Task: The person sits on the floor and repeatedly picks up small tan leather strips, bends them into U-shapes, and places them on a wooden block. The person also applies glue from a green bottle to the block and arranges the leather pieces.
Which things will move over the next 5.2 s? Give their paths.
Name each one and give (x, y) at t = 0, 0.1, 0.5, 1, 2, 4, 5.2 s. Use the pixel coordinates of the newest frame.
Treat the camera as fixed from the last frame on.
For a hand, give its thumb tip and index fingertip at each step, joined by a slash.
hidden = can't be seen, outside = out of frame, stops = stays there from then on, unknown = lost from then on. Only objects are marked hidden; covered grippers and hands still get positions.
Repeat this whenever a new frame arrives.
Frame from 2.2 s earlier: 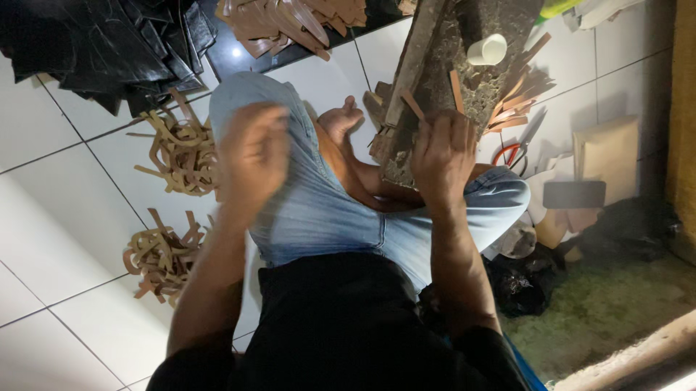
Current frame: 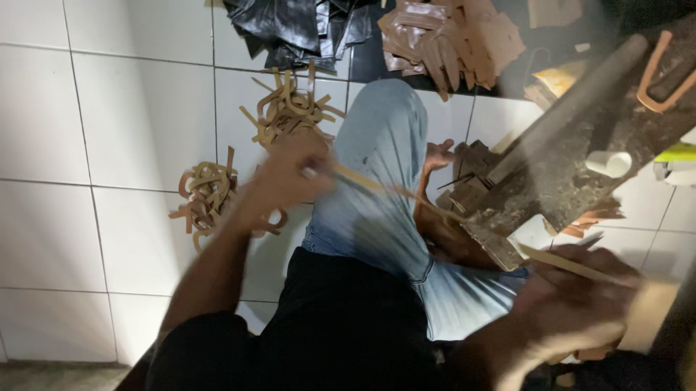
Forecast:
green bottle with yellow label: (677, 154) (677, 154) (677, 154) (677, 154) (677, 154) outside (511, 327)
green bottle cap: hidden hidden hidden outside outside hidden (513, 380)
tan leather strip: (468, 223) (578, 272) (335, 155) hidden hidden hidden hidden
left hand: (329, 183)/(329, 168) (272, 130)/(268, 119) (278, 104)/(275, 92) (264, 95)/(270, 84) (684, 134)/outside (626, 239)/(667, 174) (541, 359)/(548, 358)
right hand: (584, 257)/(566, 255) (614, 280)/(593, 262) (386, 171)/(361, 151) (564, 180)/(593, 170) (695, 232)/outside outside (624, 385)/(660, 374)

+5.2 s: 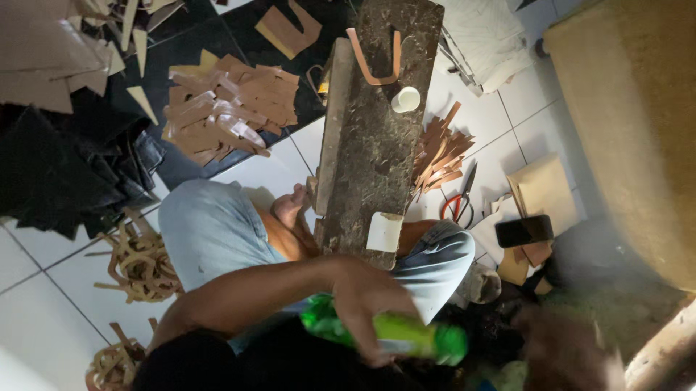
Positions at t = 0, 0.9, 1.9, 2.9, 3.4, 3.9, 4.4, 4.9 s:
green bottle with yellow label: (383, 331) (474, 146) (472, 134) (471, 131) (459, 137) (441, 150) (449, 145) (462, 146)
green bottle cap: (452, 344) (527, 160) (530, 147) (535, 139) (506, 146) (483, 166) (488, 99) (491, 127)
tan U-shaped leather strip: (376, 81) (396, 87) (378, 121) (371, 175) (348, 161) stops
left hand: (379, 376)/(393, 362) (379, 109)/(387, 84) (364, 132)/(366, 118) (362, 181)/(363, 173) (427, 179)/(422, 134) (450, 164)/(439, 133) (461, 163)/(447, 146) (467, 166)/(456, 127)
right hand: (469, 327)/(480, 300) (486, 177)/(502, 135) (490, 174)/(500, 127) (489, 170)/(502, 119) (456, 165)/(473, 129) (459, 191)/(467, 172) (474, 116)/(478, 95) (498, 154)/(492, 130)

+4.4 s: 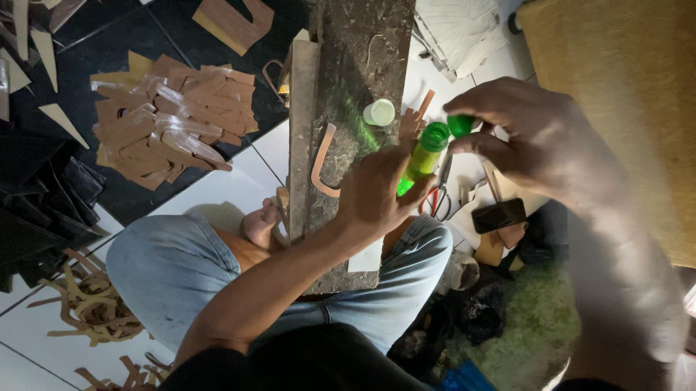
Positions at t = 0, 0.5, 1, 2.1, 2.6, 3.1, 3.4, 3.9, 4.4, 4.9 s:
green bottle with yellow label: (422, 161) (435, 164) (456, 95) (402, 62) stops
green bottle cap: (460, 124) (464, 147) (501, 70) hidden hidden hidden (430, 34) stops
tan U-shaped leather strip: (322, 188) (322, 188) (316, 143) (389, 233) (383, 263) (378, 276) (335, 277) (367, 236) hidden hidden
left hand: (434, 177)/(420, 160) (441, 180)/(427, 142) (384, 172)/(382, 148) (383, 248)/(386, 234) (380, 277)/(376, 279) (367, 300)/(360, 280) (331, 323)/(325, 304) (106, 385)/(99, 379) (103, 378)/(95, 375) outside
right hand: (447, 140)/(448, 117) (472, 172)/(464, 144) (426, 117)/(440, 95) (406, 237)/(399, 230) (399, 280)/(393, 275) (365, 276)/(378, 272) (345, 301)/(350, 293) (371, 258)/(377, 243) (187, 339)/(176, 333) (279, 309)/(271, 300)

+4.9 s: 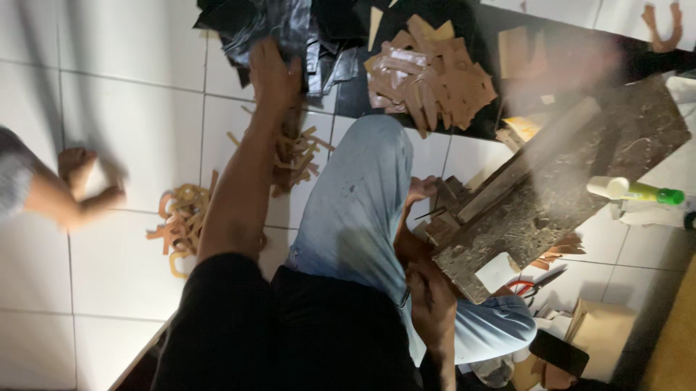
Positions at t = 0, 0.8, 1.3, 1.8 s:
black leather piece: hidden (430, 152) (508, 256) (506, 247)
left hand: (299, 57)/(271, 33) (403, 163)/(411, 124) (511, 242)/(515, 218) (506, 226)/(507, 208)
right hand: (415, 275)/(414, 264) (481, 282)/(492, 270) (563, 298)/(569, 283) (617, 225)/(635, 208)

